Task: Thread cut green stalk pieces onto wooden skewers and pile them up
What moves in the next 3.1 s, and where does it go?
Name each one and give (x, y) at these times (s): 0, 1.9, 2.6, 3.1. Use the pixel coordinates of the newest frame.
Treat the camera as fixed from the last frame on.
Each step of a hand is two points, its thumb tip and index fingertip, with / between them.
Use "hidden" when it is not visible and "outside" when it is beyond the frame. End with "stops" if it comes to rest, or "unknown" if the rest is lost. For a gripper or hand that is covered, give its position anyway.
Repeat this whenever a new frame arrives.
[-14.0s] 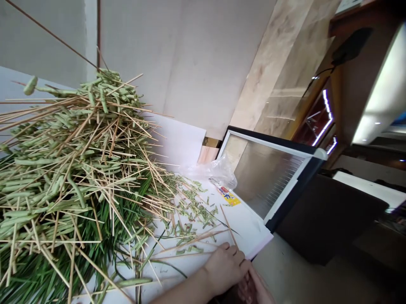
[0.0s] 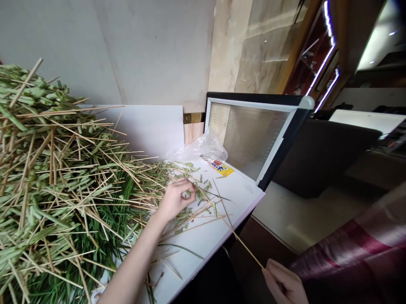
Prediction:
cut green stalk piece: (187, 194) (194, 189) (203, 193) (218, 206)
left hand: (193, 193)/(195, 198) (199, 181)/(197, 182) (203, 185)/(200, 188) (218, 196)/(213, 202)

